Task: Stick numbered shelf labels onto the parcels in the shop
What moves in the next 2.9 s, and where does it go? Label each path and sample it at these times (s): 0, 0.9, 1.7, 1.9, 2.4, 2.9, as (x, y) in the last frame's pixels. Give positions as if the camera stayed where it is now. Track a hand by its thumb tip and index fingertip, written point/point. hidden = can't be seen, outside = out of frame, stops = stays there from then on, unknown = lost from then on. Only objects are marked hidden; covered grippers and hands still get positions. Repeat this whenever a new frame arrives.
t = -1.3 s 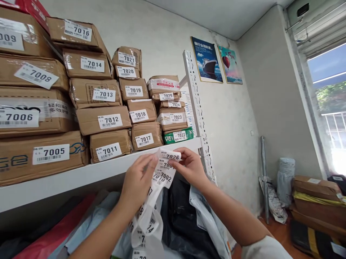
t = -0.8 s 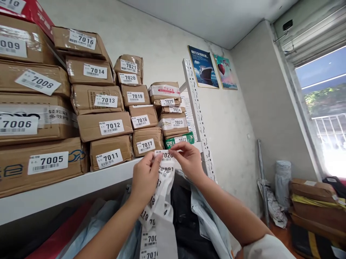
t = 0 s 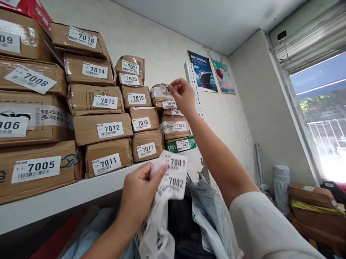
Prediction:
long strip of numbered labels: (162, 198) hidden outside outside outside outside
white label 7026: (168, 89) (163, 108) hidden hidden hidden hidden
white label 7001: (175, 162) hidden (256, 258) outside hidden hidden
white label 7002: (173, 183) hidden hidden hidden hidden outside
right hand: (169, 92)/(167, 91) (178, 130)/(176, 124) outside/(250, 255) outside outside outside

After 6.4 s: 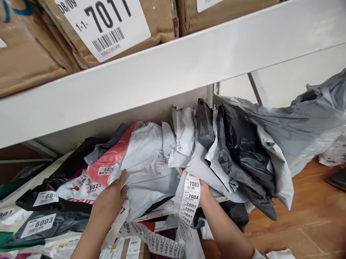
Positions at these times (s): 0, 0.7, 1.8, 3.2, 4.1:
long strip of numbered labels: (188, 210) (187, 211) outside (175, 237) (174, 245)
white label 7002: hidden hidden (154, 244) (172, 189) (161, 178)
white label 7004: (192, 197) (191, 198) hidden (173, 217) (174, 230)
white label 7005: (190, 206) (189, 209) hidden (174, 233) (181, 246)
large pale blue-grey mailer bag: (146, 167) (144, 168) (140, 159) stops
left hand: (124, 184)/(124, 170) (125, 184)/(125, 171) (137, 244)/(133, 227) (164, 176)/(160, 174) (156, 177)/(154, 175)
right hand: (192, 162)/(190, 162) (191, 165)/(189, 162) (153, 225)/(152, 226) (177, 190)/(173, 187) (169, 216)/(170, 211)

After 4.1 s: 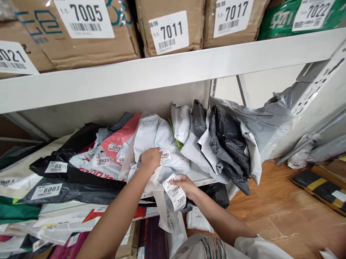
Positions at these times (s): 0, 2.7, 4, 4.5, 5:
long strip of numbered labels: (174, 200) (198, 192) (210, 177) (219, 159) (216, 163)
white label 7004: (175, 191) (196, 171) (217, 144) (224, 144) (223, 146)
white-grey mailer bag: (181, 122) (181, 122) (187, 136) (186, 138) (184, 139)
grey and black mailer bag: (197, 137) (197, 137) (207, 121) (210, 120) (207, 122)
left hand: (161, 153)/(158, 153) (181, 150)/(179, 150) (176, 148)/(172, 154) unknown
right hand: (172, 180)/(171, 180) (198, 176)/(193, 170) (219, 145)/(213, 143) (228, 144)/(222, 136) (227, 145)/(218, 139)

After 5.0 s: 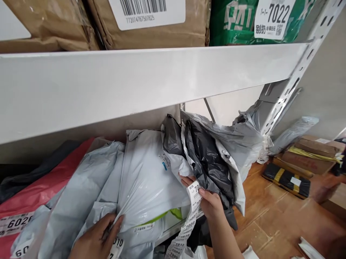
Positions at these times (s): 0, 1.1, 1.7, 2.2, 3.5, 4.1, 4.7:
long strip of numbered labels: (189, 219) outside outside outside outside outside outside
white label 7004: (195, 189) (132, 227) (129, 212) hidden hidden hidden hidden
white label 7005: hidden (135, 249) hidden hidden (172, 208) (172, 207) hidden
white-grey mailer bag: (146, 180) (136, 179) (136, 179) (129, 187) (167, 201) stops
grey and black mailer bag: (174, 150) (169, 163) stops
left hand: (119, 226)/(119, 223) (119, 218)/(126, 215) (124, 209)/(122, 210) (170, 207)/(159, 199) (168, 204)/(164, 202) (166, 204)/(161, 206) (166, 176)/(153, 166)
right hand: (199, 190)/(189, 176) (135, 230)/(135, 227) (129, 226)/(136, 230) (214, 249)/(202, 235) (170, 212)/(167, 212) (171, 215)/(174, 222) (187, 208)/(181, 210)

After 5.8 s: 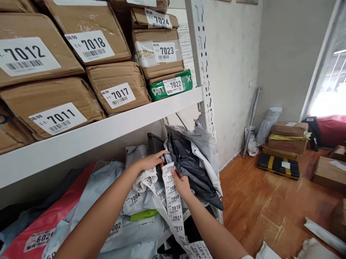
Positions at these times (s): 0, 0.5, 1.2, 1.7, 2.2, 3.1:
long strip of numbered labels: (173, 201) (172, 201) (171, 208) (181, 202) (179, 201) (167, 202)
left hand: (162, 162)/(169, 156) (164, 164)/(163, 163) (164, 168)/(163, 166) (171, 157)/(167, 162) (164, 166)/(166, 160) (166, 165)/(164, 166)
right hand: (170, 171)/(166, 169) (165, 168)/(165, 167) (164, 175)/(165, 182) (181, 180)/(179, 178) (175, 172)/(173, 173) (165, 171)/(164, 171)

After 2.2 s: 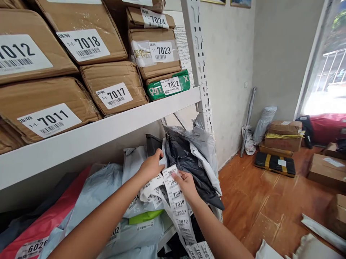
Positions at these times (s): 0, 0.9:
long strip of numbered labels: (178, 203) (167, 204)
right hand: (175, 173)/(172, 174) (164, 172)/(163, 172)

